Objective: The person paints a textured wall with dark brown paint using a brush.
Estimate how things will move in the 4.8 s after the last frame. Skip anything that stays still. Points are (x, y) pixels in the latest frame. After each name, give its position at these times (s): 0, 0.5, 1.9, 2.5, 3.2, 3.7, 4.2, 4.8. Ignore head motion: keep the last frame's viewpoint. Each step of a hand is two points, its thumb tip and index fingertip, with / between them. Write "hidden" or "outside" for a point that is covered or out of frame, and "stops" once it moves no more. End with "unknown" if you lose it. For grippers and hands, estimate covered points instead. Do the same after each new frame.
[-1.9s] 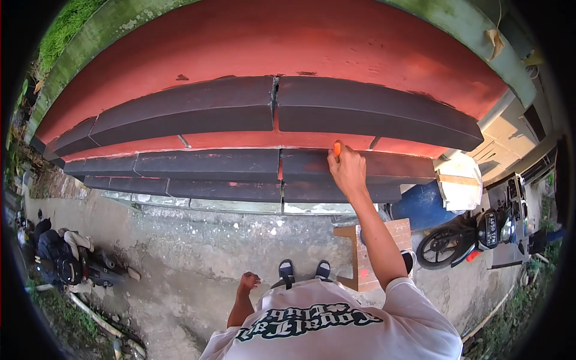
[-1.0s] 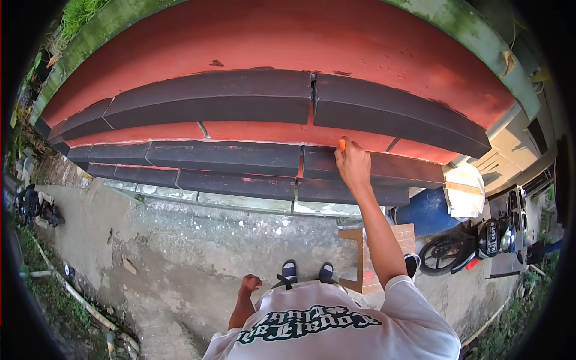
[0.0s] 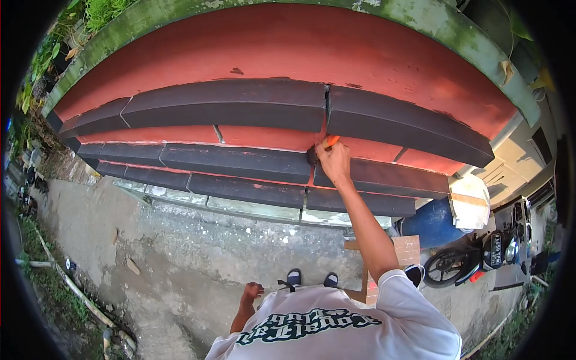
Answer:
paintbrush with orange handle: (322, 148) (341, 151) (327, 174) (328, 171) (353, 160) (370, 165) (378, 167) (457, 177)
left hand: (261, 286)/(262, 285) (258, 284)/(260, 285) (269, 293)/(269, 293) (267, 289)/(268, 289) (270, 291)/(271, 292) (281, 291)/(282, 291) (286, 288)/(288, 288) (302, 282)/(302, 282)
right hand: (320, 145)/(323, 148) (334, 150)/(338, 154) (328, 173)/(326, 167) (329, 171)/(328, 165) (348, 156)/(352, 161) (368, 160)/(371, 165) (375, 164)/(377, 170) (455, 176)/(458, 178)

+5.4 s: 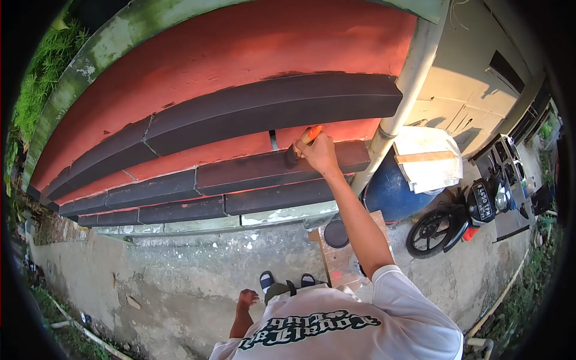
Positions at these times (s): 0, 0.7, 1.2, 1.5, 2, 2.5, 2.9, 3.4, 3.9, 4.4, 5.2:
paintbrush with orange handle: (302, 143) (360, 132) (297, 136) (258, 143) (245, 152) (244, 154) (182, 167) (222, 157) (180, 173) (264, 152) (282, 156)
left hand: (253, 291)/(257, 292) (256, 294)/(259, 295) (248, 304)/(251, 303) (236, 303)/(239, 303) (217, 305)/(222, 306) (206, 306)/(209, 306) (208, 311)/(209, 310) (204, 311)/(206, 310) (207, 314)/(210, 314) (210, 308)/(213, 308) (224, 307)/(227, 307)
right hand: (300, 143)/(306, 143) (360, 134)/(365, 130) (296, 138)/(303, 138) (254, 146)/(262, 147) (240, 149)/(244, 151) (243, 155)/(244, 146) (178, 169)/(181, 161) (218, 153)/(224, 156) (175, 172)/(182, 170) (258, 153)/(264, 153) (278, 152)/(284, 155)

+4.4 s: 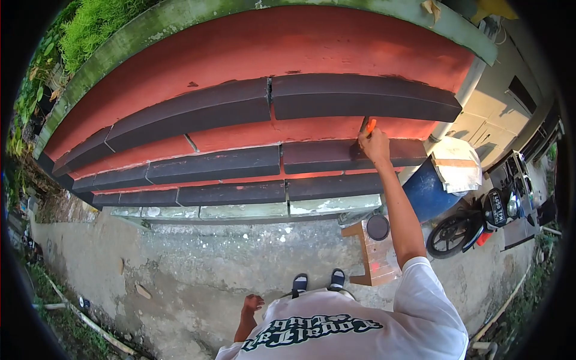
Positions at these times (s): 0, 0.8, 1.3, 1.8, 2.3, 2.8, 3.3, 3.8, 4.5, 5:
paintbrush with orange handle: (365, 135) (378, 141) (436, 140) (427, 133) (395, 130) (356, 129) (307, 135) (292, 138) (380, 142) (430, 142)
left hand: (259, 297)/(262, 297) (276, 295)/(278, 295) (296, 281)/(296, 281) (297, 289)/(298, 289) (294, 287)/(295, 287) (281, 291)/(282, 290) (264, 295)/(265, 294) (254, 296)/(256, 296) (265, 292)/(269, 292) (287, 283)/(288, 284)
right hand: (361, 135)/(364, 136) (376, 137)/(378, 141) (434, 138)/(437, 141) (426, 133)/(428, 127) (393, 130)/(397, 131) (354, 132)/(358, 132) (303, 136)/(311, 138) (287, 134)/(290, 139) (377, 138)/(380, 141) (428, 139)/(430, 141)

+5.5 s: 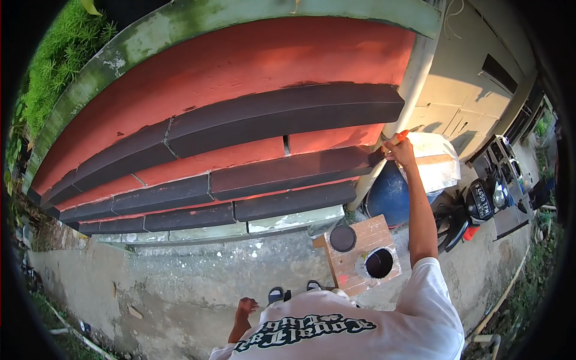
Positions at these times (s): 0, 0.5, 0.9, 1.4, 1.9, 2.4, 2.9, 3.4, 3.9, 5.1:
paintbrush with orange handle: (388, 147) (364, 151) (288, 165) (209, 176) (221, 177) (305, 156) (365, 145) (381, 140) (323, 142) (199, 169)
left hand: (254, 301)/(256, 301) (263, 310)/(264, 311) (261, 323)/(262, 324) (244, 331)/(245, 332) (232, 325)/(233, 325) (235, 316)/(237, 317) (246, 312)/(248, 313) (248, 314)/(251, 315) (245, 313)/(246, 313) (232, 330)/(232, 329)
right hand: (386, 143)/(390, 145) (362, 153)/(366, 146) (289, 167)/(292, 157) (208, 178)/(211, 172) (216, 171)/(220, 176) (300, 152)/(305, 154) (363, 140)/(368, 145) (375, 137)/(383, 137) (321, 145)/(324, 138) (193, 167)/(201, 169)

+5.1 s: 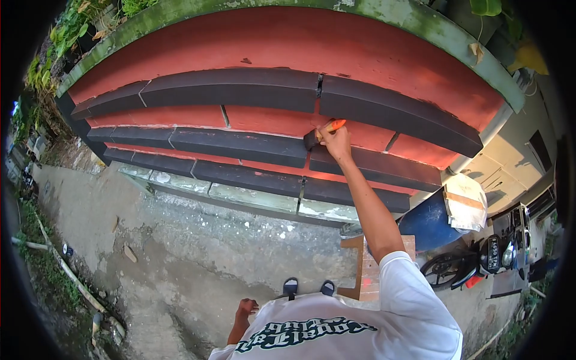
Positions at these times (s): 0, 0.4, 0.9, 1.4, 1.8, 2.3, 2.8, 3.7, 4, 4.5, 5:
paintbrush with orange handle: (323, 132) (353, 149) (423, 167) (459, 181) (445, 250) (402, 320) (421, 291) (406, 272) (404, 272) (412, 275) (431, 263)
left hand: (257, 303)/(256, 303) (253, 295)/(253, 295) (262, 290)/(264, 291) (280, 290)/(281, 291) (278, 290)/(278, 291) (293, 275)/(292, 275) (303, 292)/(301, 292) (313, 336)/(311, 337) (317, 334)/(313, 335) (320, 332)/(318, 334) (327, 321)/(325, 323)
right hand: (319, 127)/(323, 133) (351, 144)/(353, 146) (422, 163)/(423, 167) (459, 177)/(460, 181) (450, 247)/(448, 248) (411, 323)/(405, 322) (423, 295)/(423, 294) (406, 271)/(407, 268) (405, 270)/(405, 269) (416, 274)/(414, 274) (437, 270)/(432, 266)

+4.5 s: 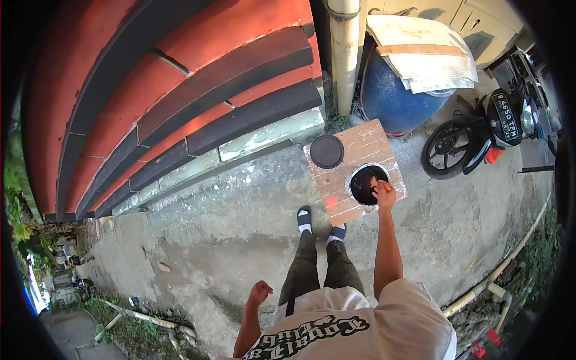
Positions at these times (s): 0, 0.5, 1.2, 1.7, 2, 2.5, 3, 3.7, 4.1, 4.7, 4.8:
paintbrush with orange handle: (375, 184) (373, 172) (259, 96) (237, 109) (297, 86) (255, 98) (266, 96) (277, 97) (285, 95) (245, 111) (269, 98)
left hand: (270, 288)/(269, 289) (269, 276)/(269, 277) (243, 261)/(244, 263) (230, 250)/(231, 251) (239, 260)/(240, 261) (260, 274)/(261, 273) (265, 273)/(267, 273) (258, 258)/(259, 259) (255, 260)/(256, 261) (250, 256)/(251, 257) (249, 255)/(250, 257)
right hand: (380, 182)/(379, 180) (388, 182)/(379, 175) (256, 111)/(254, 98) (240, 123)/(238, 113) (295, 99)/(294, 89) (259, 112)/(254, 102) (266, 110)/(264, 101) (275, 110)/(272, 103) (285, 106)/(280, 100) (249, 124)/(245, 118) (270, 113)/(266, 105)

